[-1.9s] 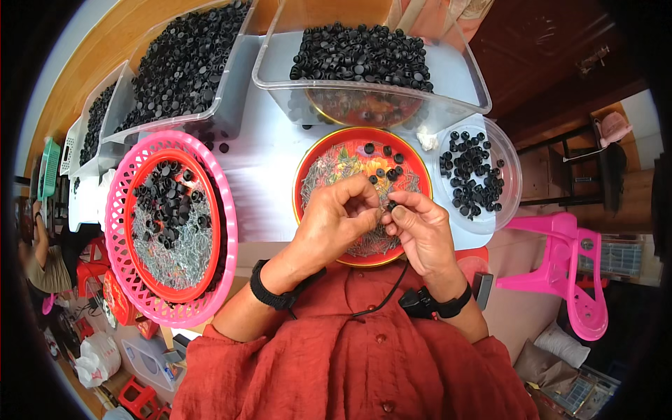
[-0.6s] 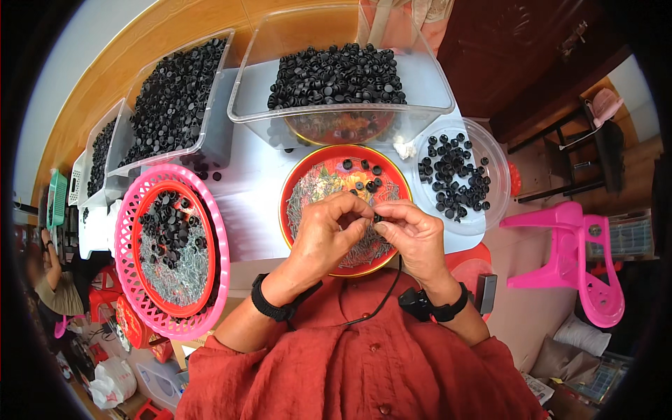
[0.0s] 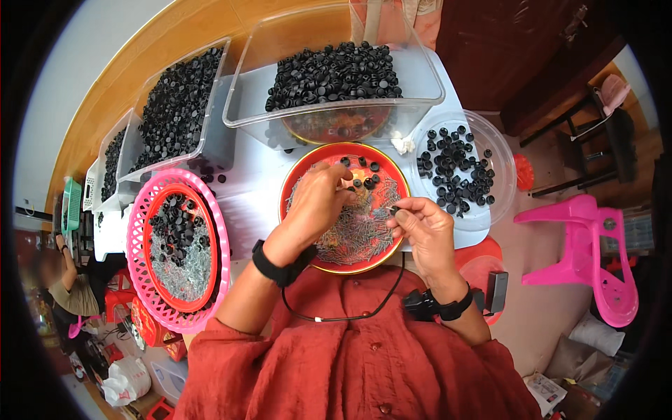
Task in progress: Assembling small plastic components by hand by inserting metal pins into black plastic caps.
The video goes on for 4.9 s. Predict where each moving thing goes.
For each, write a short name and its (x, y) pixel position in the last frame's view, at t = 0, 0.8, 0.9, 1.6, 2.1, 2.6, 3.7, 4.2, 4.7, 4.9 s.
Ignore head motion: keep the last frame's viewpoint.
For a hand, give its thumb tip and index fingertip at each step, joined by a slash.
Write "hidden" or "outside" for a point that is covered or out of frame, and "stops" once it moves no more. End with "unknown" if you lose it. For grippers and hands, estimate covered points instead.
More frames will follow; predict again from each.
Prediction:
black plastic cap: (395, 210) (396, 206) (390, 209) (359, 227) (358, 228) (361, 229) (360, 223) (360, 223) stops
black plastic cap: (345, 162) (369, 199) (369, 206) (351, 225) (350, 228) (353, 228) (351, 221) (352, 222) stops
left hand: (355, 198)/(349, 182) (370, 207)/(370, 192) (370, 217)/(370, 197) (356, 236)/(356, 218) (355, 237)/(355, 219) (354, 235)/(357, 219) (357, 230)/(357, 214) (356, 230)/(357, 215) (352, 232)/(351, 217) (354, 234)/(353, 219)
right hand: (397, 215)/(395, 207) (401, 212)/(400, 201) (394, 216)/(393, 205) (367, 231)/(362, 221) (365, 233)/(364, 220) (365, 231)/(363, 222) (363, 226)/(362, 217) (365, 227)/(365, 218) (365, 231)/(366, 224) (365, 235)/(366, 227)

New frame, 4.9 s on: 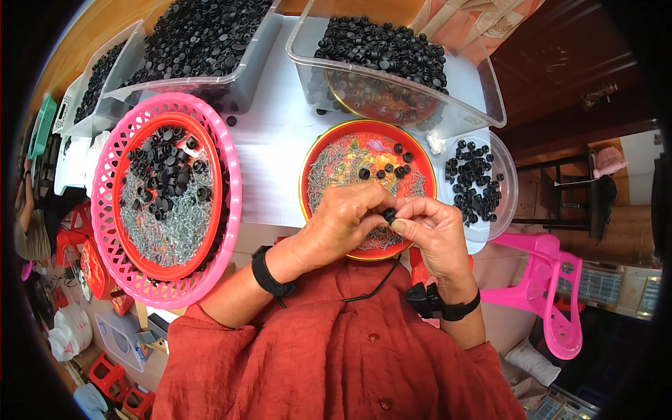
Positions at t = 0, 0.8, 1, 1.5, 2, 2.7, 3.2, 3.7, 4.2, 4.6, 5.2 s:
black plastic cap: (391, 216) (393, 217) (392, 215) (391, 215) (391, 213) (406, 209) hidden hidden hidden hidden hidden
black plastic cap: (388, 214) (391, 216) (390, 213) (389, 213) (388, 212) (405, 208) hidden hidden hidden hidden hidden
black plastic cap: (388, 168) (388, 168) (388, 168) (388, 168) (388, 168) (388, 168) (388, 168) (382, 175) (392, 184) (392, 196) (390, 191)
left hand: (382, 220)/(390, 206) (385, 222)/(391, 207) (386, 220)/(390, 205) (384, 218)/(391, 204) (382, 218)/(392, 203) (401, 219)/(405, 195) (358, 215)/(357, 201) (362, 190)/(360, 187) (373, 190)/(372, 186) (382, 199)/(380, 194) (381, 183)/(375, 180)
right hand: (395, 224)/(399, 216) (399, 225)/(404, 217) (401, 220)/(405, 214) (401, 214)/(402, 210) (395, 213)/(400, 202) (416, 215)/(421, 199) (501, 115)/(499, 104) (396, 177)/(393, 165) (395, 193)/(393, 178) (394, 202)/(393, 187) (391, 199)/(395, 184)

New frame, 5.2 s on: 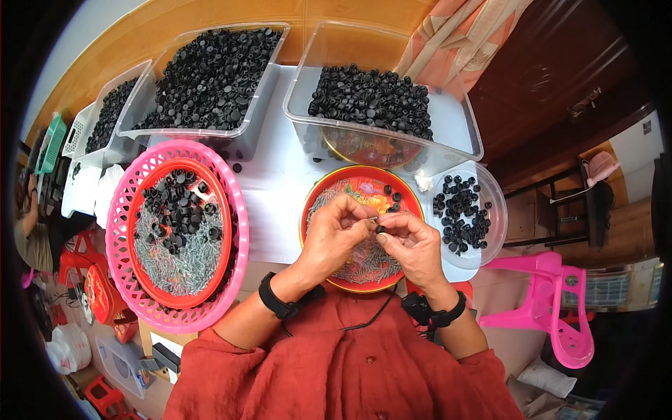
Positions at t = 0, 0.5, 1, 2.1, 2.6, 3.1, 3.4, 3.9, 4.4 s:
black plastic cap: (380, 228) (392, 227) (387, 235) (394, 239) (408, 234) (408, 234) (401, 232) (382, 242) (377, 243)
black plastic cap: (357, 213) (357, 213) (357, 213) (357, 213) (357, 213) (353, 212) (369, 219) (374, 240) (373, 243)
small metal pin: (376, 223) (385, 227) (384, 233) (390, 240) (401, 235) (401, 235) hidden hidden hidden
left hand: (371, 221)/(366, 219) (379, 228)/(381, 214) (377, 233)/(381, 218) (386, 242)/(384, 224) (363, 223)/(363, 207) (347, 219)/(351, 205) (364, 228)/(365, 214) (372, 248)/(374, 232) (366, 250)/(373, 237)
right hand: (382, 235)/(384, 222) (391, 234)/(391, 220) (390, 240)/(388, 225) (397, 239)/(397, 237) (411, 236)/(412, 230) (411, 239)/(411, 229) (401, 236)/(401, 226) (387, 246)/(387, 238) (382, 251)/(385, 244)

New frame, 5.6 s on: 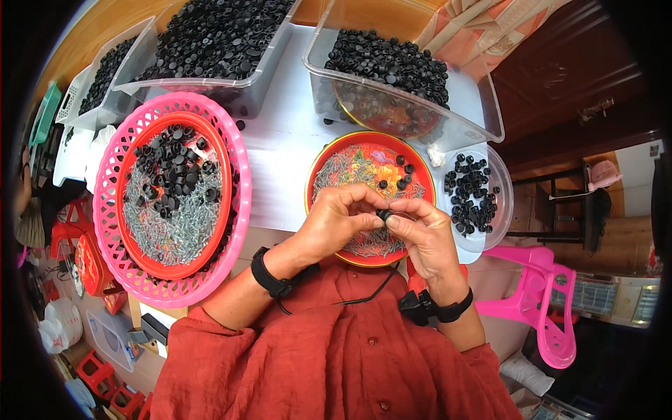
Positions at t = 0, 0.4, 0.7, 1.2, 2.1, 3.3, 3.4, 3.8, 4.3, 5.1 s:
black plastic cap: (386, 215) (388, 213) (387, 213) (390, 217) (395, 213) (392, 213) (392, 212) (396, 215) (409, 194) hidden
black plastic cap: (383, 214) (384, 210) (384, 210) (387, 214) (391, 212) (390, 212) (390, 211) (395, 214) (409, 192) hidden
left hand: (379, 220)/(385, 206) (379, 217)/(383, 201) (381, 218)/(382, 201) (381, 219)/(382, 208) (388, 220)/(392, 206) (385, 223)/(392, 199) (387, 222)/(392, 198) (395, 226)/(397, 198) (408, 203)/(412, 179) (397, 93)/(397, 78)
right hand: (393, 220)/(394, 205) (396, 220)/(395, 208) (394, 218)/(396, 208) (397, 221)/(397, 210) (399, 220)/(403, 210) (396, 215)/(404, 200) (395, 216)/(403, 200) (400, 220)/(404, 206) (422, 225)/(421, 211) (388, 186)/(384, 174)

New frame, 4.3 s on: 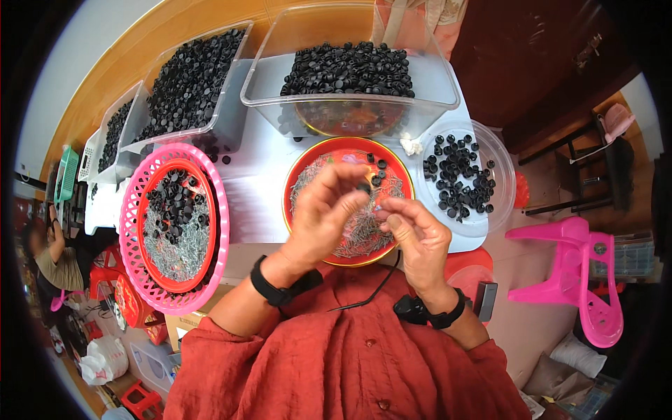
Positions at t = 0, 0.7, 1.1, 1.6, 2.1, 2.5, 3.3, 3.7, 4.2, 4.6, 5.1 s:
black plastic cap: (376, 181) hidden hidden (372, 193) (376, 190) (378, 194) (384, 201) (383, 204) (408, 195) (399, 194) (394, 198)
black plastic cap: (359, 185) (359, 185) (359, 185) (359, 185) (359, 185) hidden hidden hidden (365, 188) (367, 190) (369, 200)
small metal pin: hidden hidden hidden hidden (354, 191) (366, 199) (379, 199) (380, 203) hidden hidden hidden
left hand: (365, 198)/(364, 173) (327, 97)/(325, 84) (331, 209)/(329, 201) (336, 209)/(335, 202) (347, 188)/(349, 187) (361, 200)/(362, 191) (373, 203)/(369, 188) (373, 199)/(369, 182) (359, 190)/(361, 179) (363, 192)/(367, 183) (369, 209)/(372, 193)
right hand: (390, 217)/(387, 203) (366, 186)/(359, 175) (365, 191)/(359, 182) (375, 194)/(370, 188) (379, 193)/(372, 183) (385, 196)/(382, 187) (387, 205)/(387, 193) (386, 208)/(387, 198) (412, 198)/(412, 190) (403, 197)/(401, 188) (395, 205)/(395, 194)

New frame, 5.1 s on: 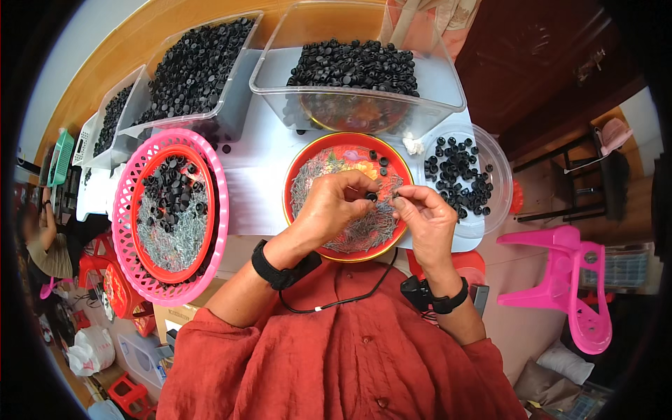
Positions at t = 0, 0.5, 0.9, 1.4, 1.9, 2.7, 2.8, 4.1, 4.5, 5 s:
black plastic cap: (396, 195) (375, 198) (365, 201) (366, 205) (367, 208) (370, 204) (370, 204) (379, 215) (387, 205) (386, 213)
black plastic cap: (372, 196) (365, 198) (362, 202) (363, 203) (364, 206) (367, 204) (366, 204) (377, 214) (384, 204) (384, 212)
left hand: (370, 205)/(374, 190) (359, 208)/(365, 191) (359, 209)/(365, 193) (359, 209)/(363, 187) (359, 216)/(361, 191) (366, 211)/(369, 195) (366, 211)/(369, 197) (376, 217)/(378, 206) (385, 212)/(388, 195) (382, 219)/(391, 206)
right hand: (397, 203)/(397, 191) (380, 205)/(378, 195) (372, 207)/(369, 198) (371, 211)/(373, 200) (370, 212)/(374, 201) (376, 205)/(377, 195) (377, 207)/(378, 195) (389, 208)/(381, 198) (398, 202)/(393, 191) (395, 213)/(393, 198)

